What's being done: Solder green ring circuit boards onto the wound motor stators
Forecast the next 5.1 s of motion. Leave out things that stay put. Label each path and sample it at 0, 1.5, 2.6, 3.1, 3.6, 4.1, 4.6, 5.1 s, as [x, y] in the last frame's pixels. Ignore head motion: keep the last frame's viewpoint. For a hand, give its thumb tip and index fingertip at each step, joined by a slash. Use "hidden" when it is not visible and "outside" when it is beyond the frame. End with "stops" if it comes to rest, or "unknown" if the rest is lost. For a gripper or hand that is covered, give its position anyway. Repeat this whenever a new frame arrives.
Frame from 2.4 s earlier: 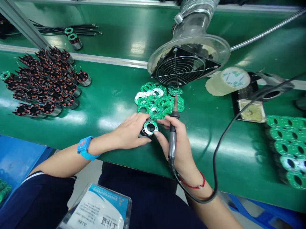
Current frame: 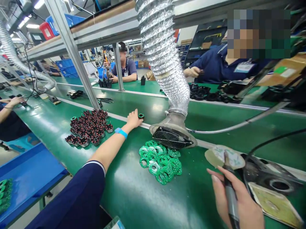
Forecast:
soldering iron: [230, 191] [177, 219] [192, 228] outside [180, 220] [176, 205] [157, 190] [167, 192]
motor stator with green ring board: [141, 117] [130, 125] stops
wound motor stator: [109, 128] [140, 179] [145, 177] [145, 178] [145, 178] [143, 183] [144, 186] [141, 183]
green ring circuit board: [144, 163] [144, 163] [144, 163] [144, 163] [144, 163] [158, 186] [149, 185] [155, 188]
left hand: [140, 121]/[136, 112] [136, 182]/[145, 176] [143, 182]/[153, 176] [142, 182]/[152, 178] [143, 182]/[152, 177] [143, 195]/[152, 176] [144, 192]/[150, 184] [135, 182]/[147, 181]
right hand: [212, 178]/[215, 167] [165, 199]/[163, 185] [175, 210]/[171, 204] [168, 217]/[164, 210] [170, 207]/[168, 189] [161, 190]/[168, 182] [145, 191]/[148, 176] [151, 191]/[156, 175]

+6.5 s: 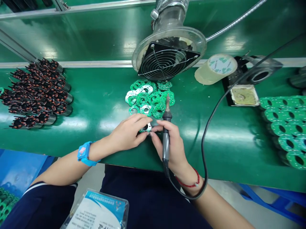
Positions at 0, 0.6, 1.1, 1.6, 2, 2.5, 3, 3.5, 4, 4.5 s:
soldering iron: [166, 134] [159, 124] [155, 132] [185, 142] [184, 146] [151, 129] [157, 127] [155, 137] [180, 147] [161, 129]
green ring circuit board: [148, 127] [145, 122] [144, 125] stops
left hand: [147, 132]/[153, 123] [131, 124]/[131, 127] [141, 125]/[138, 126] [134, 122]/[132, 123] [133, 122]/[132, 123] [134, 120]/[132, 122] [137, 122]/[137, 124] [136, 120]/[136, 123] [136, 117]/[135, 121] [136, 118]/[134, 121]
right hand: [153, 134]/[156, 122] [144, 129]/[146, 117] [145, 131]/[139, 119] [167, 137]/[160, 127] [168, 140]/[161, 132] [144, 131]/[137, 116] [145, 131]/[145, 115] [147, 131]/[141, 122] [165, 142]/[160, 134] [153, 131]/[152, 115]

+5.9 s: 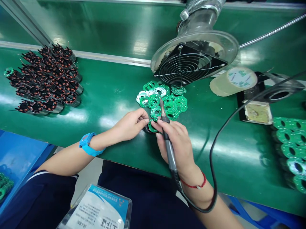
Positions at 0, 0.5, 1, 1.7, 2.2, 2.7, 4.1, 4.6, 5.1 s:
soldering iron: [167, 139] hidden hidden [176, 132] [173, 134] [171, 132] [229, 100] [225, 92] [211, 123]
wound motor stator: [151, 127] [153, 127] [153, 127] [153, 126] [157, 126] [157, 123] [121, 46] stops
green ring circuit board: [153, 126] [155, 126] [155, 126] [155, 124] [158, 126] [159, 123] [120, 42] stops
roll of clear tape: [234, 81] [234, 81] [234, 81] [234, 81] [234, 81] [234, 81] [234, 81] [217, 81] [206, 91]
left hand: [148, 121]/[146, 123] [145, 120]/[143, 123] [143, 120]/[143, 123] [151, 134]/[155, 120] [152, 132]/[162, 117] [150, 129]/[159, 117] [131, 61]/[124, 47] [109, 117]/[110, 108] [133, 117]/[132, 112]

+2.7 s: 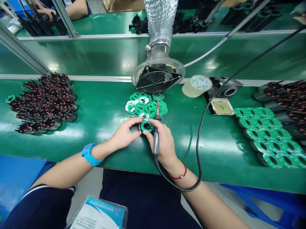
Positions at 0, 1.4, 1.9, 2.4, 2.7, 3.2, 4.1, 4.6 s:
soldering iron: [156, 132] [195, 101] [191, 96] [186, 121] [190, 122] [167, 146] [139, 128] [154, 135]
wound motor stator: [145, 127] [75, 74] stops
green ring circuit board: [147, 127] [107, 68] stops
wound motor stator: hidden hidden hidden hidden hidden hidden [103, 131] [125, 141]
green ring circuit board: [124, 121] [124, 121] [124, 121] [124, 124] [123, 119] [129, 131] [132, 127] [137, 127]
roll of clear tape: [197, 86] [197, 86] [184, 89] [178, 97] stops
left hand: [140, 132]/[145, 121] [117, 81]/[110, 72] [103, 126]/[104, 120] [125, 125]/[124, 121] [122, 124]/[120, 121] [80, 126]/[80, 121] [105, 137]/[103, 125] [125, 151]/[128, 135]
right hand: [144, 131]/[147, 121] [187, 101]/[190, 90] [187, 95]/[185, 87] [177, 114]/[174, 108] [181, 115]/[176, 109] [156, 142]/[149, 136] [133, 131]/[130, 126] [143, 136]/[143, 126]

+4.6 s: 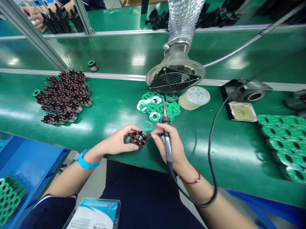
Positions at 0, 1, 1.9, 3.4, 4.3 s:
soldering iron: [167, 135] [188, 144] [183, 151] [181, 151] [179, 146]
wound motor stator: [137, 139] [139, 129] stops
left hand: [137, 147]/[140, 133] [142, 136]/[142, 124] [144, 137]/[144, 125] stops
right hand: [155, 135]/[157, 125] [171, 139]/[169, 136] [169, 144]/[167, 140] [167, 143]/[164, 141] [167, 141]/[169, 134]

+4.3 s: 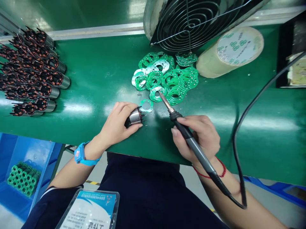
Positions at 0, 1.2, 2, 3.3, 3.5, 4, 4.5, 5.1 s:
soldering iron: [189, 137] [163, 122] [160, 126] [154, 119] [152, 119] [164, 113] [159, 121] [150, 114]
wound motor stator: [135, 116] [136, 123] [132, 124] [132, 118] [130, 118] [138, 118] [139, 116] [136, 114]
green ring circuit board: [146, 106] [144, 128] [147, 124] [141, 115] [140, 115] [142, 117] [141, 116] [137, 110]
left hand: [140, 123]/[140, 110] [139, 131]/[139, 116] [120, 122]/[121, 125] [132, 122]/[138, 111] [134, 123]/[139, 109] [140, 122]/[146, 111] [139, 120]/[147, 109] [123, 121]/[124, 122]
right hand: [172, 129]/[175, 120] [141, 129]/[146, 109] [140, 131]/[145, 112] [140, 123]/[139, 106] [141, 124]/[139, 107] [150, 119]/[150, 102] [147, 122]/[145, 110] [141, 118]/[136, 103]

